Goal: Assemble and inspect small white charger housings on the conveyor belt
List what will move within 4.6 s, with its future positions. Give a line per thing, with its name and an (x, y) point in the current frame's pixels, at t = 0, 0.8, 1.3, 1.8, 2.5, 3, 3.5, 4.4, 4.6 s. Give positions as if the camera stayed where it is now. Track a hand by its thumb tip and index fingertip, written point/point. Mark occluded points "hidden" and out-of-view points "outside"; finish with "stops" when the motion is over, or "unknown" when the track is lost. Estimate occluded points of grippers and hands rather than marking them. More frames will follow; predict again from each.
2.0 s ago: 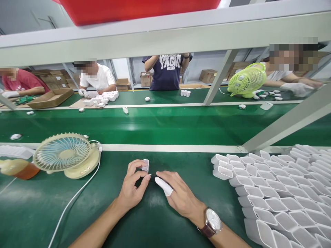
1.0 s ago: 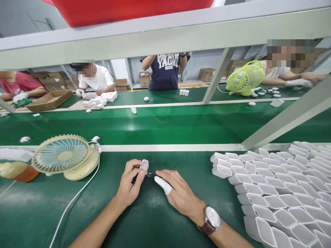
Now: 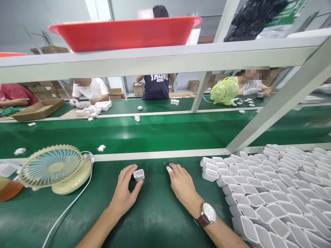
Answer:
white charger housing: (139, 175) (139, 179) (140, 181) (139, 179) (136, 178) (136, 178) (136, 178) (136, 178) (134, 182)
black tweezers: (166, 165) (175, 168) (181, 171) stops
small white charger insert: (101, 148) (101, 148) (101, 148) (101, 148) (101, 148) (149, 146) (157, 146) (179, 186) (177, 186)
left hand: (139, 179)/(137, 166) (143, 184)/(144, 169) (143, 185)/(141, 173) (142, 183)/(139, 170) (131, 161)/(128, 156) (141, 148)/(141, 139) (149, 147)/(150, 139) (134, 187)/(133, 164) (136, 188)/(137, 171)
right hand: (174, 172)/(168, 168) (178, 170)/(171, 164) (175, 174)/(170, 169) (177, 174)/(169, 166) (164, 182)/(154, 180) (162, 182)/(154, 179) (163, 182)/(154, 179) (162, 181)/(156, 170) (161, 180)/(155, 171)

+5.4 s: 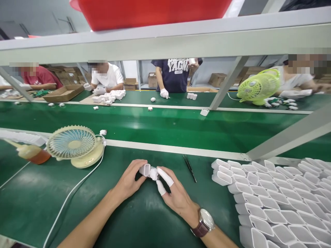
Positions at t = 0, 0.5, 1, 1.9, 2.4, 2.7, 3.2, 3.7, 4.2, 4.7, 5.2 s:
white charger housing: (145, 170) (145, 172) (145, 172) (145, 172) (148, 174) (153, 176) stops
left hand: (146, 173)/(148, 162) (147, 175)/(151, 164) (147, 176)/(152, 165) (148, 176)/(152, 165) (149, 179)/(153, 166) (152, 183)/(156, 170) (151, 181)/(152, 178) (150, 181)/(152, 179) (150, 181)/(148, 176) (151, 183)/(147, 174) (150, 182)/(147, 177)
right hand: (161, 182)/(158, 166) (160, 182)/(157, 166) (159, 182)/(157, 166) (159, 182)/(158, 166) (158, 182)/(155, 168) (159, 182)/(155, 169) (161, 184)/(152, 176) (163, 185)/(153, 178) (158, 183)/(152, 174) stops

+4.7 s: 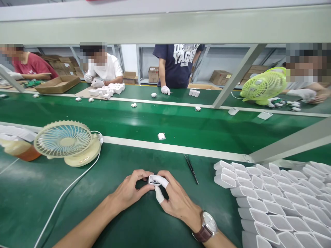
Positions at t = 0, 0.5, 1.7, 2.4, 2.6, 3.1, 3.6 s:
white charger housing: (154, 180) (154, 179) (166, 168) (186, 140) (194, 141) stops
white charger housing: (226, 180) (226, 180) (226, 180) (226, 180) (226, 180) (227, 188) (151, 161)
left hand: (151, 185)/(147, 175) (150, 184)/(147, 178) (155, 162)/(153, 160) (179, 134)/(174, 135) (218, 167)/(209, 169) (222, 187)/(223, 184) (152, 166)/(152, 163)
right hand: (159, 186)/(151, 175) (160, 186)/(150, 176) (153, 191)/(150, 187) (153, 194)/(153, 187) (152, 194)/(149, 185) (157, 191)/(148, 182) (155, 190)/(146, 183)

